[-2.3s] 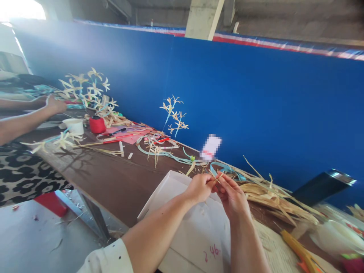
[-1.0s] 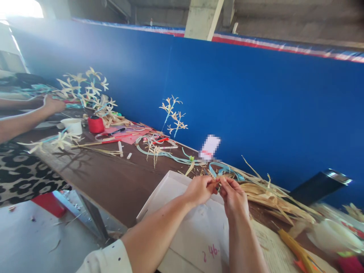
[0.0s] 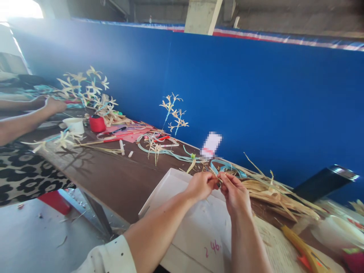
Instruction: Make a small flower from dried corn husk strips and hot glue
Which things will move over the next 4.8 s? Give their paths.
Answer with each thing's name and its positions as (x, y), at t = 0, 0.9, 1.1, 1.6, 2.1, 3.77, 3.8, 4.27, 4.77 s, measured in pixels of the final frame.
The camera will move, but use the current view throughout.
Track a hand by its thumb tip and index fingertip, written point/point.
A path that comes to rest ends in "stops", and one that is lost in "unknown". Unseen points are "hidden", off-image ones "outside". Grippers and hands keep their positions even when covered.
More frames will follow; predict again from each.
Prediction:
small corn husk flower piece: (218, 177) (217, 179) (218, 178) (214, 174) (214, 174) (212, 170) (212, 170) (214, 170) (219, 179)
left hand: (218, 179)/(217, 186) (220, 181)/(216, 183) (220, 180)/(216, 184) (213, 173)/(213, 177) (213, 171)/(213, 176) (211, 169)/(212, 173) (211, 169)/(211, 173) (213, 172)/(212, 176) (218, 181)/(217, 187)
right hand: (222, 174)/(221, 173) (220, 174)/(221, 174) (222, 174)/(221, 173) (240, 176)/(244, 173) (262, 175)/(249, 167) (244, 174)/(244, 175) (240, 173)/(240, 173) (218, 169)/(216, 167) unknown

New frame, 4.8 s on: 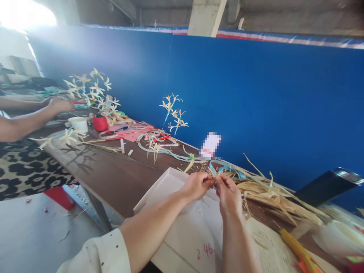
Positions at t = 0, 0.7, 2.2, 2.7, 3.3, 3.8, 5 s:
small corn husk flower piece: (214, 179) (203, 174) (214, 176) (215, 178) (212, 181) (215, 181) (215, 181)
left hand: (214, 180)/(213, 186) (201, 174)/(202, 175) (214, 181)/(210, 181) (212, 182)/(212, 183) (210, 184)/(211, 185) (212, 185)/(211, 187) (214, 185)/(213, 187)

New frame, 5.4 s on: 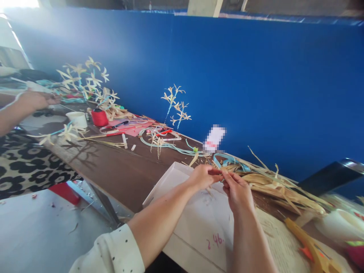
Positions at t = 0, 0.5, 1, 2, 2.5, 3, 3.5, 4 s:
small corn husk flower piece: (221, 174) (212, 164) (214, 164) (224, 170) stops
left hand: (224, 178)/(221, 174) (213, 166)/(212, 167) (215, 166)/(213, 166) (224, 174)/(220, 173) (224, 175)/(220, 174) (225, 176)/(220, 175) (224, 174)/(222, 174) (224, 171)/(222, 173)
right hand: (224, 170)/(223, 172) (212, 189)/(217, 195) (215, 191)/(216, 194) (229, 170)/(229, 171) (227, 172)/(228, 173) (226, 171)/(226, 174) (225, 172)/(226, 174) (229, 170)/(227, 171)

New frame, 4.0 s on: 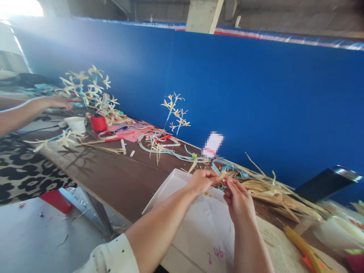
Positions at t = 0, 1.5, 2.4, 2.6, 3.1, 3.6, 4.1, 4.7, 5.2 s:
yellow hot glue gun: (308, 252) (308, 252) (308, 252) (318, 255) (334, 260) (321, 223) (261, 204) (258, 205) (257, 204)

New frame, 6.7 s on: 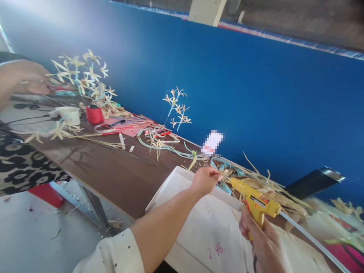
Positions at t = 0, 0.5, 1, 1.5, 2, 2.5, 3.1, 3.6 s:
right hand: (243, 208)/(243, 215) (242, 207)/(243, 217) (242, 208)/(243, 215) (241, 208)/(242, 214) (240, 207)/(245, 223) unknown

